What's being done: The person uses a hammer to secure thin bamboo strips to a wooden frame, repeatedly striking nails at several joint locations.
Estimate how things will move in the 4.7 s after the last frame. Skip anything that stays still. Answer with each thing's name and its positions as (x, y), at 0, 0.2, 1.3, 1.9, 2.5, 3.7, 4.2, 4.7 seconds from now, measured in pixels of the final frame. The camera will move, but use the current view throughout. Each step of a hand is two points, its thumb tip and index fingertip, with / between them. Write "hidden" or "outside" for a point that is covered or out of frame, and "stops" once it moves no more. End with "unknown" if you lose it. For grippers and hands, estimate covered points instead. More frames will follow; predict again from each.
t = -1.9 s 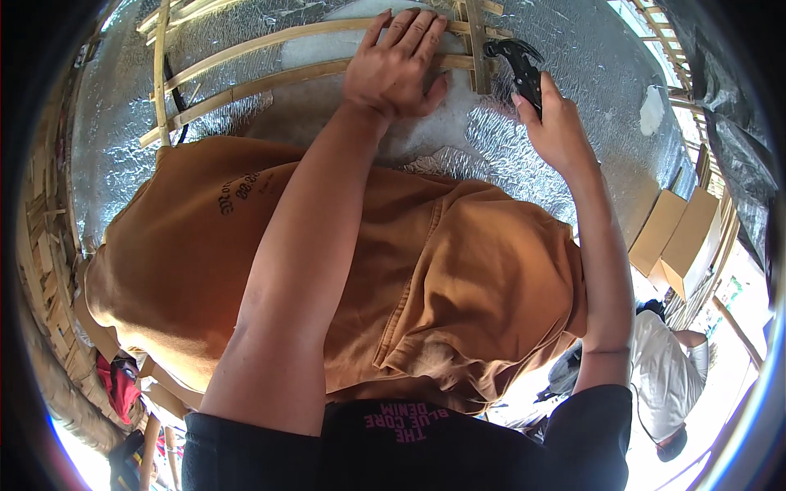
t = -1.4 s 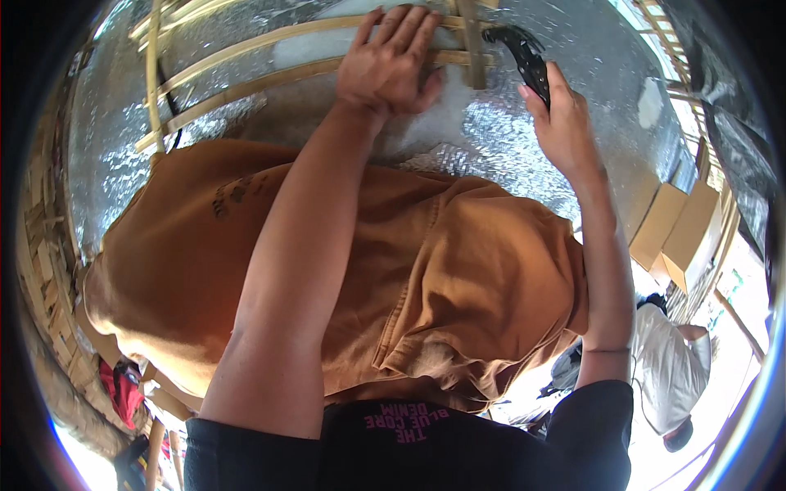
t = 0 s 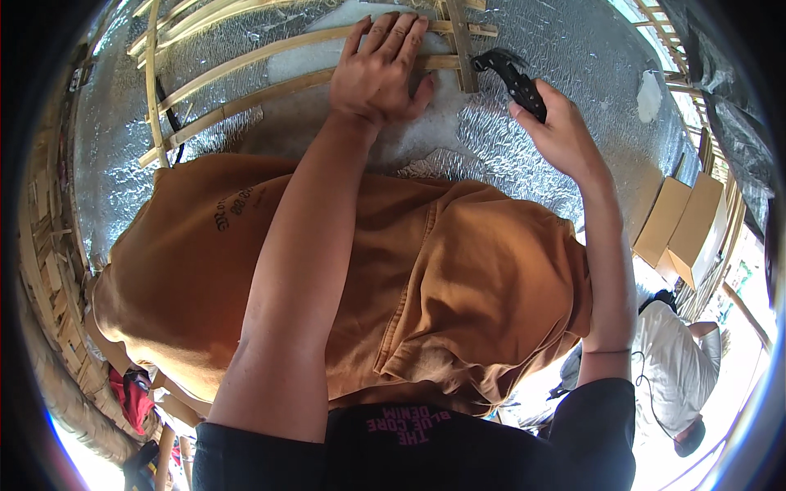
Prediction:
black claw hammer: (518, 82) (564, 54) (522, 63) (498, 84) (584, 73) (518, 81) (622, 62) (520, 71)
right hand: (512, 103)/(525, 106) (540, 72)/(544, 70) (520, 83)/(526, 77) (507, 102)/(517, 90) (544, 80)/(544, 78) (516, 86)/(529, 82) (546, 59)/(559, 55) (520, 89)/(536, 91)

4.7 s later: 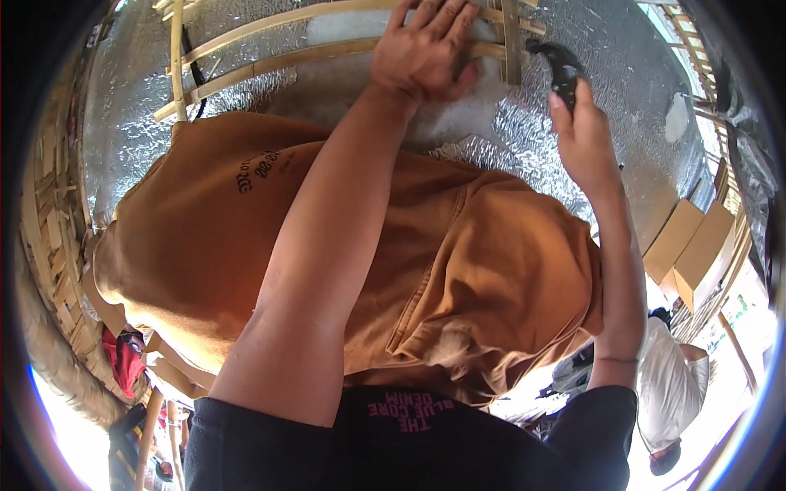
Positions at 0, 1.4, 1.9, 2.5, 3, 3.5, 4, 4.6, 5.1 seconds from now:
black claw hammer: (564, 75) (597, 77) (555, 76) (612, 79) (553, 106) (587, 66) (582, 66) (568, 81) (640, 83)
right hand: (562, 92)/(576, 97) (563, 89)/(573, 81) (552, 87)/(562, 82) (583, 90)/(596, 83) (556, 112)/(567, 97) (572, 77)/(582, 80) (561, 83)/(574, 85) (561, 93)/(574, 98) (592, 81)/(597, 88)

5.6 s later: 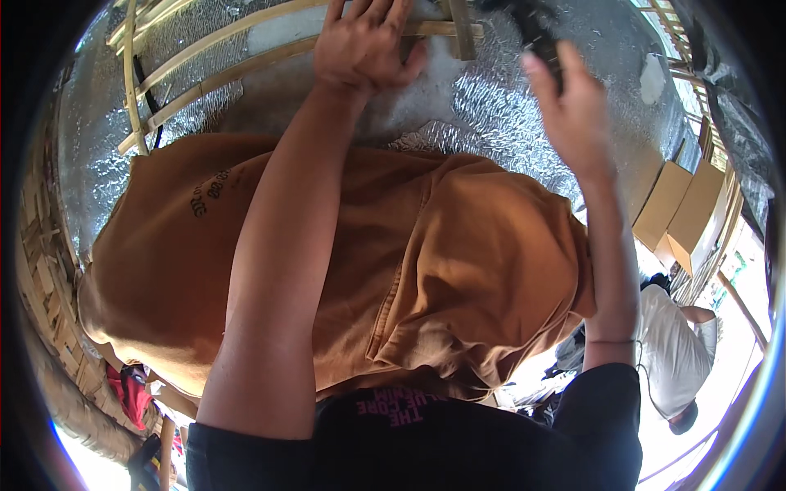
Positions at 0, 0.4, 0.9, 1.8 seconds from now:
black claw hammer: (539, 39) (606, 34) (526, 46) (535, 49)
right hand: (533, 54)/(547, 56) (560, 35)/(564, 42) (518, 61)/(534, 54) (530, 67)/(549, 59)

